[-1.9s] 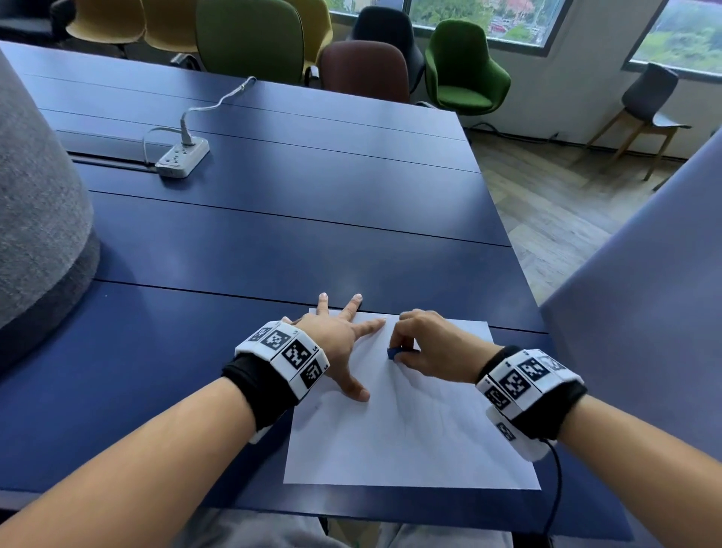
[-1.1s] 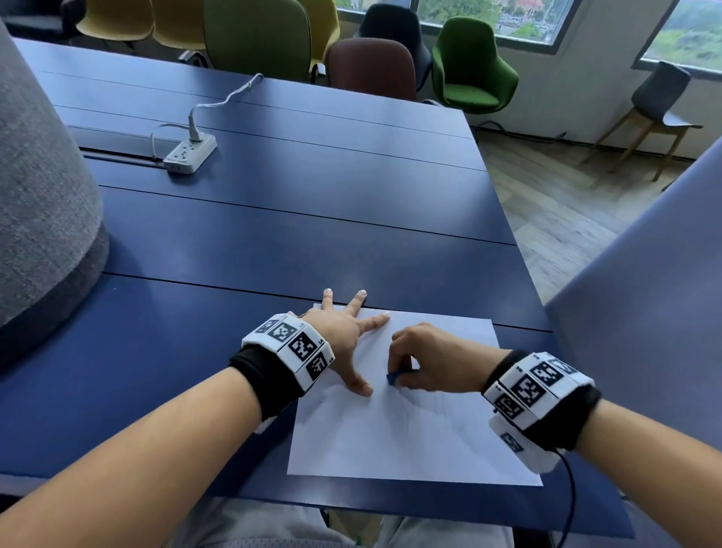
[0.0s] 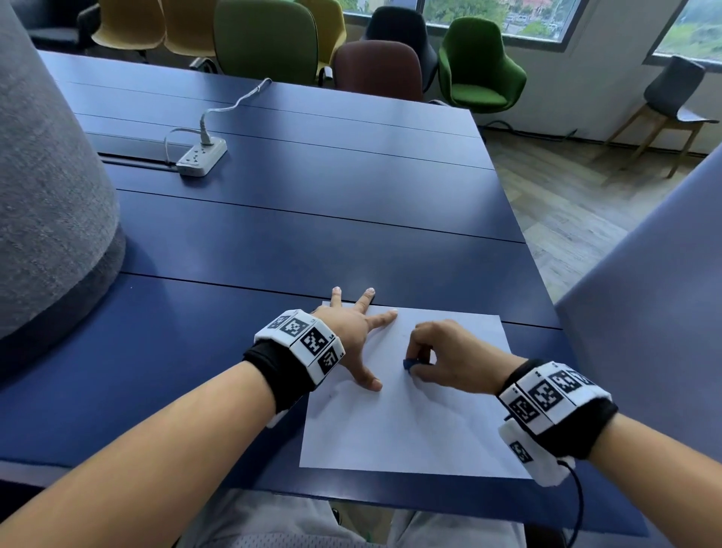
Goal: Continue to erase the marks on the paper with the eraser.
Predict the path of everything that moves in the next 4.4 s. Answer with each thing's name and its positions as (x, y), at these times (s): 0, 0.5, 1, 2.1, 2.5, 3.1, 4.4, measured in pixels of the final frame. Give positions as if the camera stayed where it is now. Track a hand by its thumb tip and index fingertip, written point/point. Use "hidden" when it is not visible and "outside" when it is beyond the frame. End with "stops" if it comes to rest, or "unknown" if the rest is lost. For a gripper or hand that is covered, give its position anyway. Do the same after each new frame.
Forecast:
small blue eraser: (410, 363) (411, 372) (398, 368) (407, 417) (407, 398) (416, 392) (405, 335)
left hand: (377, 395)/(395, 312) (380, 396)/(404, 323) (370, 433)/(404, 334) (371, 432)/(401, 333) (372, 430)/(400, 331) (372, 429)/(402, 332) (371, 431)/(387, 317)
right hand: (414, 371)/(413, 369) (415, 378)/(413, 374) (402, 376)/(401, 371) (413, 421)/(411, 417) (412, 402)/(411, 397) (419, 400)/(421, 397) (408, 340)/(409, 337)

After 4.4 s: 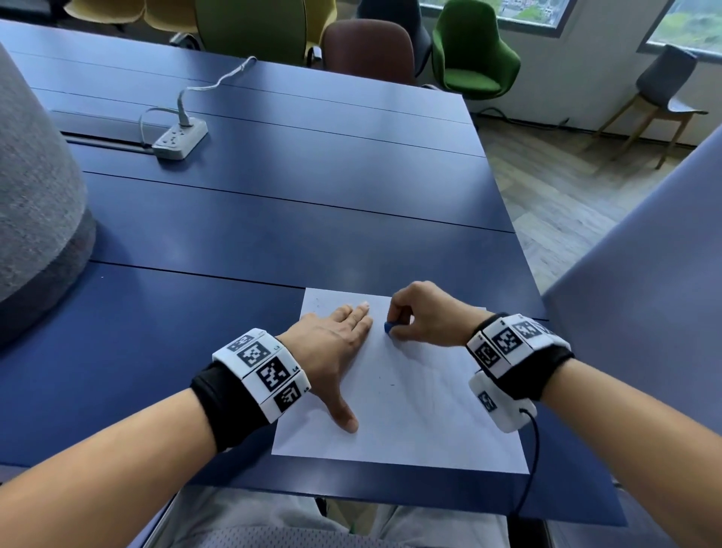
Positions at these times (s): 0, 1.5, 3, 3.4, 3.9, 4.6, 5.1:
small blue eraser: (390, 327) (402, 314) (402, 363) (402, 338) (409, 326) (410, 372) (403, 358)
left hand: (354, 425)/(372, 309) (348, 429)/(382, 316) (348, 429)/(388, 318) (346, 429)/(384, 315) (346, 430)/(384, 315) (348, 430)/(392, 319) (350, 429)/(398, 322)
right hand: (393, 332)/(395, 329) (406, 318)/(408, 317) (408, 368)/(407, 363) (407, 342)/(407, 337) (413, 332)/(417, 330) (417, 375)/(417, 375) (410, 364)/(409, 364)

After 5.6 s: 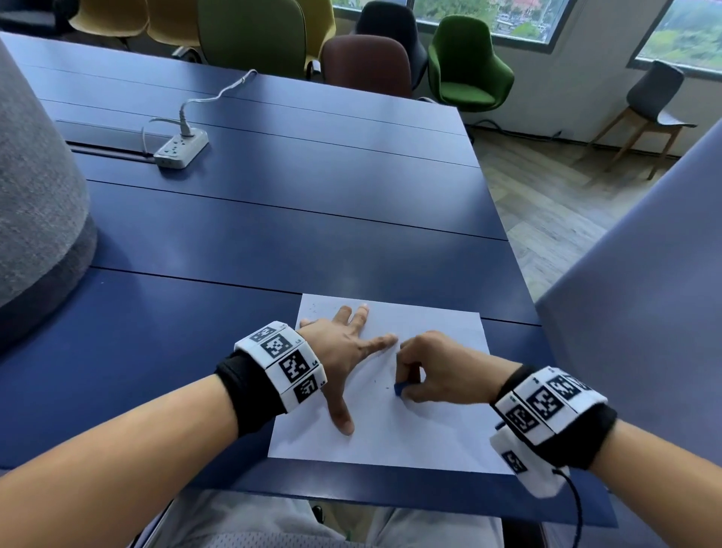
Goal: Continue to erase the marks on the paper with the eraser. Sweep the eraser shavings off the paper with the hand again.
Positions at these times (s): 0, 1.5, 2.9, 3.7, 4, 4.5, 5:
small blue eraser: (400, 389) (388, 410) (451, 389) (454, 402) stops
left hand: (347, 434)/(398, 331) (347, 434)/(396, 331) (345, 430)/(384, 324) (367, 418)/(356, 345) (390, 491)/(403, 407) (448, 399)/(440, 341) (431, 398)/(406, 336)
right hand: (409, 390)/(408, 390) (389, 412)/(393, 413) (446, 392)/(445, 387) (446, 400)/(441, 367) (446, 397)/(442, 361) (445, 397)/(443, 370) (449, 395)/(443, 369)

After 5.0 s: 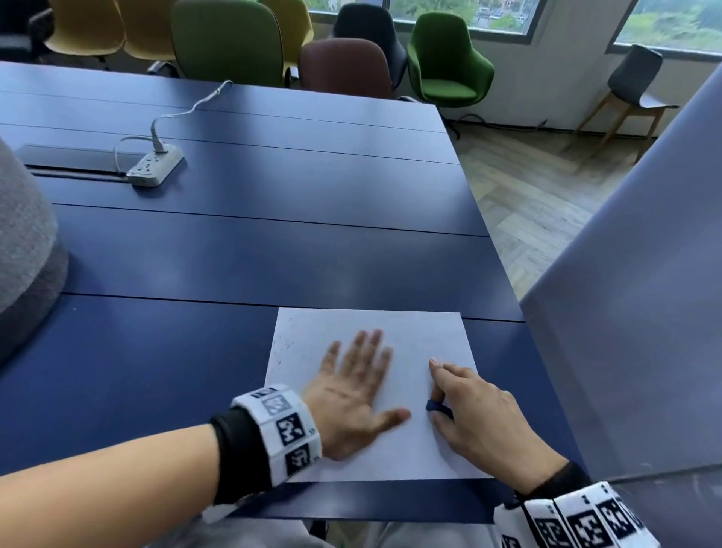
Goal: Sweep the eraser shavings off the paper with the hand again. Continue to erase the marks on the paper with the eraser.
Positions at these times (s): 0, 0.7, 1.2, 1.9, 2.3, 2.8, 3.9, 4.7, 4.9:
small blue eraser: (437, 408) (438, 407) (428, 355) (389, 322) (383, 327) (384, 319) (392, 326) (393, 343) (397, 342)
left hand: (407, 408)/(386, 343) (389, 398)/(357, 338) (373, 382)/(371, 316) (371, 398)/(374, 312) stops
right hand: (430, 401)/(425, 374) (431, 404)/(425, 371) (421, 366)/(445, 361) (393, 326)/(390, 321) (388, 332)/(380, 333) (390, 322)/(383, 323) (399, 331)/(391, 331) (401, 346)/(393, 345) (404, 347)/(395, 346)

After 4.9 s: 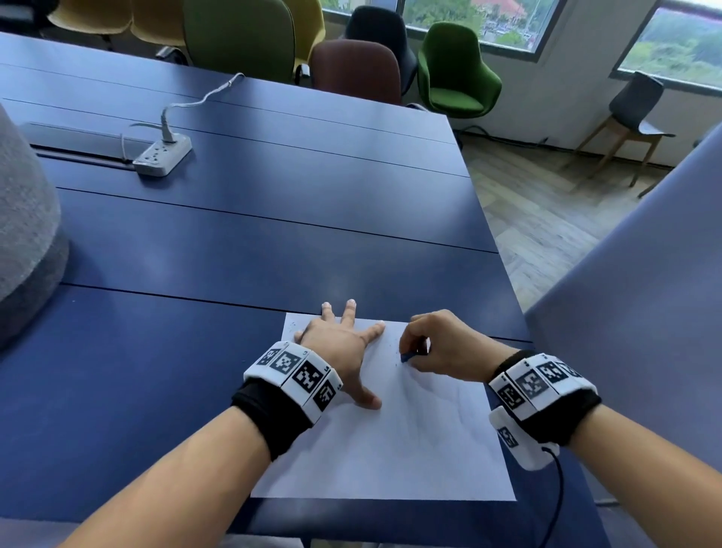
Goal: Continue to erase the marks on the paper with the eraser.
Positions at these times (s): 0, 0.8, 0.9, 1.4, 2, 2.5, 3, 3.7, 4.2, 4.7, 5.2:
small blue eraser: (407, 356) (415, 341) (413, 349) (409, 358) (407, 382) (411, 394) (399, 396) (395, 425) (410, 425) (406, 378) (414, 408)
right hand: (414, 362)/(405, 360) (420, 347)/(416, 345) (418, 354)/(412, 354) (417, 364)/(410, 362) (417, 386)/(406, 383) (420, 402)/(408, 399) (408, 403)/(396, 399) (402, 431)/(384, 432) (418, 427)/(404, 429) (413, 381)/(405, 377) (423, 415)/(410, 411)

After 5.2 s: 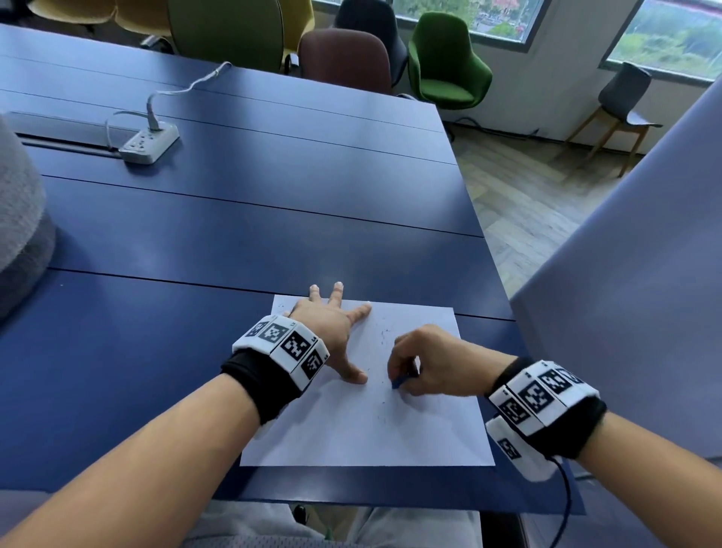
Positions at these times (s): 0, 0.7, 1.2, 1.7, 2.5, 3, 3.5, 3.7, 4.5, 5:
small blue eraser: (398, 382) (404, 407) (400, 394) (397, 380) (405, 324) (402, 353) (405, 339) (401, 358) (406, 400) (404, 388)
right hand: (408, 388)/(395, 384) (413, 411)/(399, 407) (408, 402)/(398, 397) (409, 383)/(397, 379) (410, 330)/(406, 329) (409, 356)/(402, 356) (412, 343)/(406, 343) (410, 361)/(401, 360) (415, 404)/(403, 402) (415, 394)/(402, 390)

